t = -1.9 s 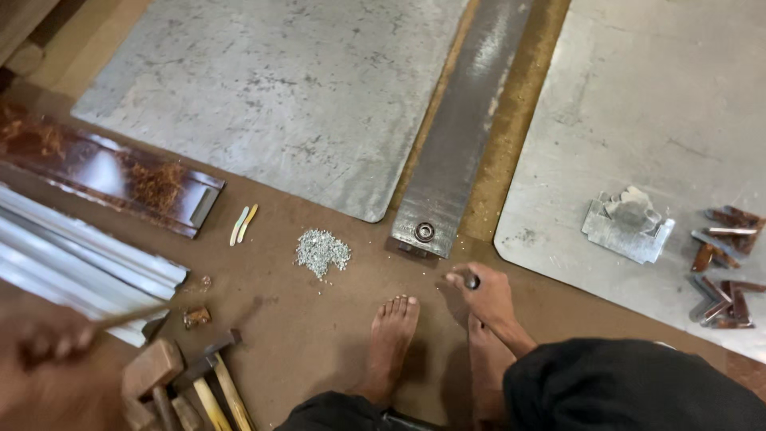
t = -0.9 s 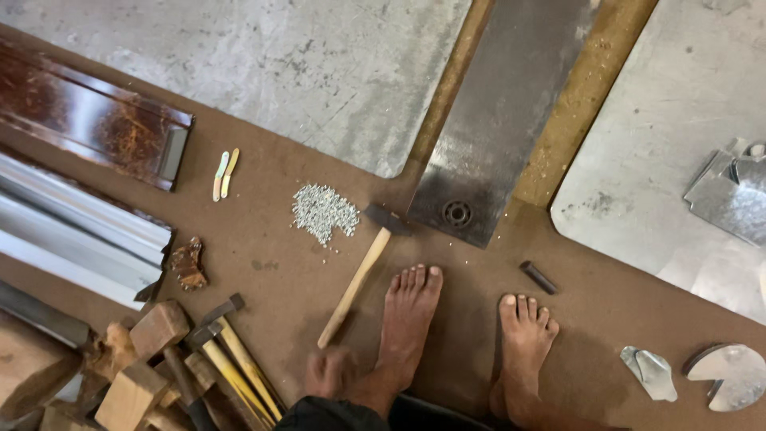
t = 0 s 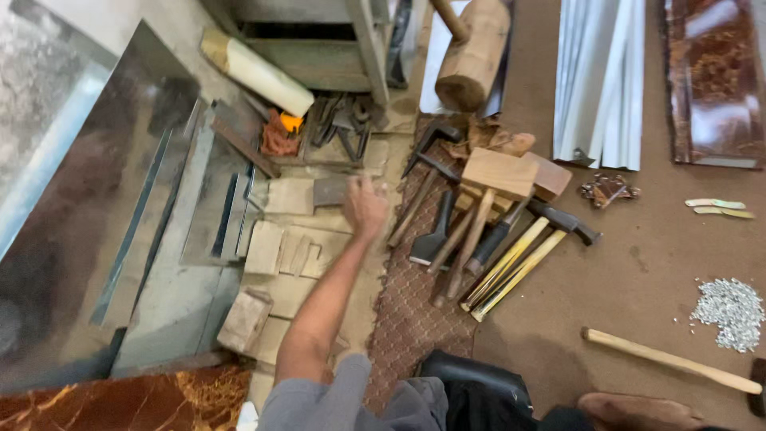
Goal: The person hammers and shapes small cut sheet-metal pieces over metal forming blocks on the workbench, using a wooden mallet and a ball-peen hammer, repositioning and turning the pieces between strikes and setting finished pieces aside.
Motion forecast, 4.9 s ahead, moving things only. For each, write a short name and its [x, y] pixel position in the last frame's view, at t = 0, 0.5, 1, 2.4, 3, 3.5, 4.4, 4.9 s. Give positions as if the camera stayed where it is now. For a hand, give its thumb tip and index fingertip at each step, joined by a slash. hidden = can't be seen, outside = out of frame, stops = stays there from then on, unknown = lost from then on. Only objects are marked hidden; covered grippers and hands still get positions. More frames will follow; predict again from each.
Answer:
small flat wooden block: [335, 192] [336, 196] [378, 197] outside outside outside outside outside
left hand: [389, 188]/[375, 180] [335, 196]/[318, 182] [383, 210]/[382, 196] outside/[621, 429] outside outside outside outside

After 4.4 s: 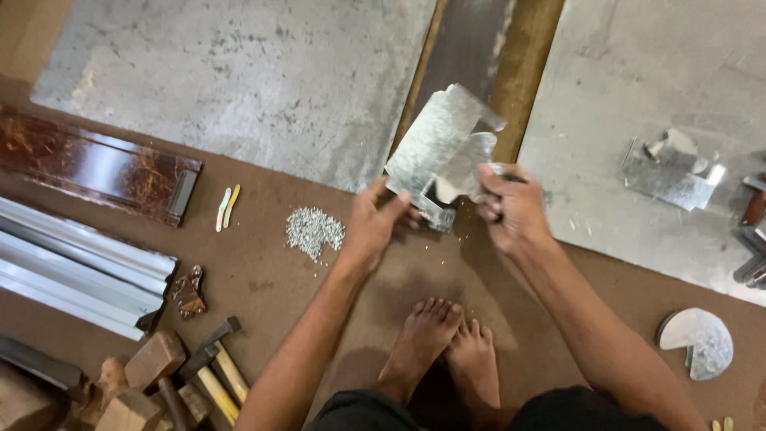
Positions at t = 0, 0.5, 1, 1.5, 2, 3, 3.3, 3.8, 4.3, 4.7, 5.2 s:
wooden-handled metal hammer: [350, 287] [350, 287] [350, 287] [350, 287] [350, 287] [350, 287] [350, 287] [350, 287] [351, 284] [305, 271] [101, 393]
short dark steel punch: [505, 177] [485, 229] [486, 231] [483, 228] [479, 231] [451, 191] [428, 195] [428, 195] [418, 193] stops
notched sheet-metal piece with lobed cutout: [443, 146] [420, 164] [422, 164] [418, 166] [418, 167] [411, 169] [413, 166] stops
left hand: [402, 194]/[408, 181] [380, 205]/[376, 164] [379, 201]/[379, 168] [379, 201]/[379, 171] [377, 207]/[376, 175] [385, 198]/[376, 179] [385, 199]/[375, 180] [384, 197]/[375, 179] [346, 326]/[332, 313] [311, 326]/[295, 319] [260, 327]/[275, 306]
right hand: [491, 167]/[497, 172] [445, 219]/[469, 182] [452, 213]/[469, 182] [454, 209]/[464, 188] [451, 214]/[463, 187] [448, 193]/[440, 178] [418, 198]/[419, 188] [419, 195]/[423, 189] [416, 198]/[410, 188] stops

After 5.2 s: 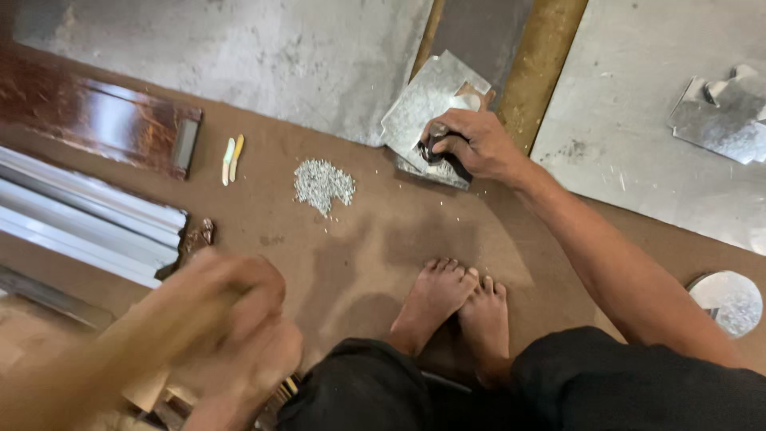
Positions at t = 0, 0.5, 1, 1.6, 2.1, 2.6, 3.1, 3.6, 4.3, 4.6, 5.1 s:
wooden-handled metal hammer: [114, 359] [135, 378] [395, 191] [354, 269] [354, 269] [354, 269] [354, 269] [354, 269] [360, 257] [346, 229] [70, 357]
short dark steel punch: [433, 139] [433, 142] [456, 99] [530, 123] [520, 143] [492, 160] [487, 119] [445, 133] [433, 136] stops
left hand: [270, 287]/[286, 265] [300, 272]/[290, 258] [368, 244]/[356, 241] [361, 245]/[345, 233] [417, 141]/[396, 125] [413, 136]/[394, 113] [411, 132]/[393, 111] [414, 133]/[394, 109] [362, 283]/[356, 285] [336, 282]/[319, 258] [290, 286]/[270, 265]
right hand: [438, 148]/[429, 135] [435, 149]/[425, 135] [464, 85]/[455, 91] [487, 119]/[507, 121] [474, 137]/[488, 128] [460, 157]/[471, 136] [482, 122]/[473, 112] [444, 135]/[440, 124] [435, 140]/[430, 125] stops

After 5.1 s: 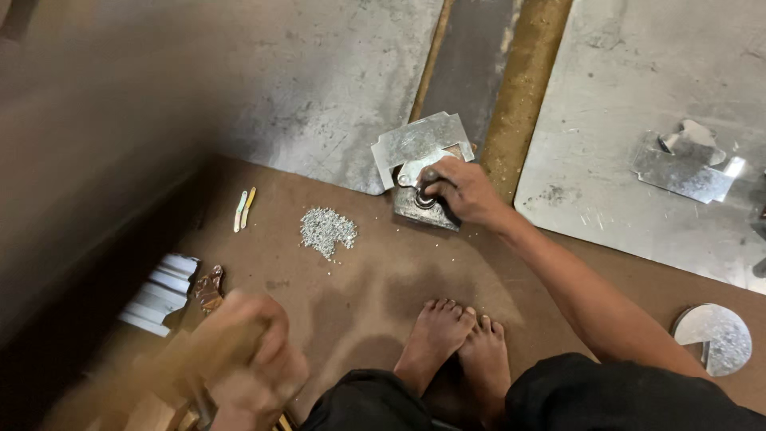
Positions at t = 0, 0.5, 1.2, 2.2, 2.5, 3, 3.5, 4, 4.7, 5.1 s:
wooden-handled metal hammer: [132, 365] [174, 379] [395, 243] [370, 311] stops
short dark steel punch: [427, 183] [428, 186] [445, 155] [487, 201] [495, 211] [464, 173] [450, 171] [500, 196] [504, 190] [486, 195]
notched sheet-metal piece with lobed cutout: [421, 151] [421, 151] [421, 151] [449, 154] [444, 161] stops
left hand: [301, 320]/[283, 302] [292, 319]/[277, 327] [356, 306]/[348, 301] [425, 193]/[423, 190] [415, 188]/[416, 190] [410, 186]/[413, 187] stops
right hand: [432, 188]/[425, 178] [435, 190]/[425, 179] [450, 149]/[444, 153] [453, 196]/[459, 198] [465, 199]/[467, 202] [466, 174]/[456, 164] [453, 170]/[449, 165] [466, 213]/[482, 159] [464, 199]/[486, 153] [461, 187]/[466, 179]

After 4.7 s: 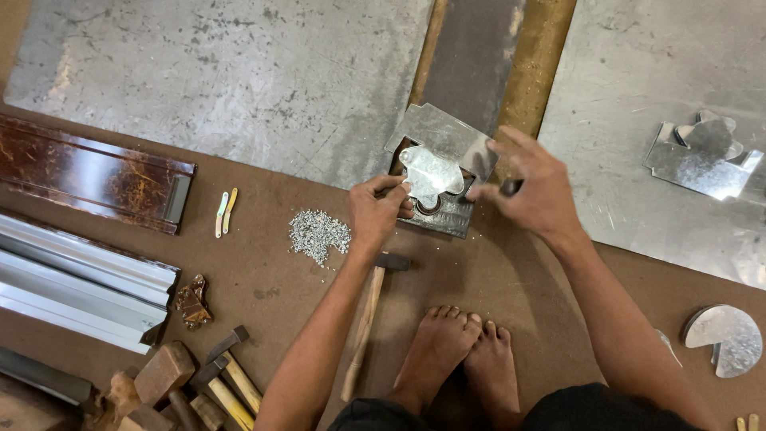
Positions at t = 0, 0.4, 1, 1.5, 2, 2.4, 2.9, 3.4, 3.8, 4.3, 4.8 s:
wooden-handled metal hammer: [366, 320] [366, 320] [366, 320] [366, 320] [366, 320] [366, 320] [366, 320] [366, 320] [357, 285] outside [346, 218]
short dark steel punch: [510, 188] [491, 194] [465, 210] [485, 191] [452, 173] [438, 177] [438, 178] [436, 176] [430, 175] [431, 181] [425, 185]
left hand: [406, 185]/[406, 179] [407, 187]/[408, 179] [405, 185]/[406, 176] [405, 184]/[406, 174] [404, 185]/[404, 177] [404, 187]/[404, 178] [403, 188]/[405, 181] [395, 196]/[391, 183] [356, 306]/[342, 293] outside [342, 262]/[322, 241]
right hand: [466, 198]/[490, 146] [463, 185]/[469, 177] [456, 196]/[465, 183] [466, 184]/[482, 184] [450, 175]/[442, 166] [433, 179]/[429, 175] [439, 181]/[429, 180] [434, 183]/[429, 177] [428, 181]/[425, 175] [431, 185]/[424, 180] [425, 190]/[420, 183]

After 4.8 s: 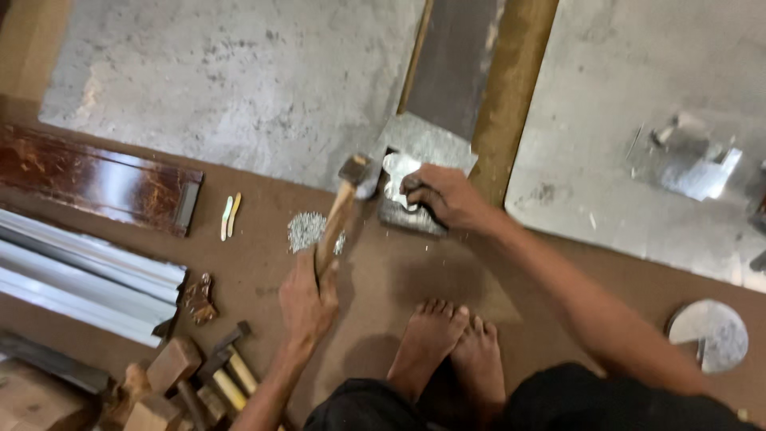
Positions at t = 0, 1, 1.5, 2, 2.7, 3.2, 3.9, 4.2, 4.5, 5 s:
wooden-handled metal hammer: [336, 219] [352, 237] [179, 407] [376, 249] [353, 303] [313, 317] stops
short dark steel punch: [412, 189] [419, 192] [416, 187] [437, 153] [515, 170] [493, 194] [490, 218] [484, 214] [488, 221] [473, 233]
notched sheet-metal piece with lobed cutout: [424, 156] [424, 156] [424, 156] [424, 156] [424, 156] [431, 156] [438, 165] [434, 171] stops
left hand: [336, 260]/[318, 242] [329, 303]/[316, 286] [322, 300]/[322, 287] [358, 292]/[350, 281] [363, 278]/[349, 262] [404, 198]/[391, 190] [411, 196]/[398, 173] [401, 185]/[387, 160] stops
right hand: [412, 193]/[407, 187] [424, 190]/[416, 182] [422, 190]/[414, 185] [442, 144]/[436, 147] [477, 162]/[493, 167] [467, 179]/[482, 189] [470, 199]/[462, 209] [457, 210]/[477, 181] [453, 219]/[479, 186] [460, 222]/[458, 196]

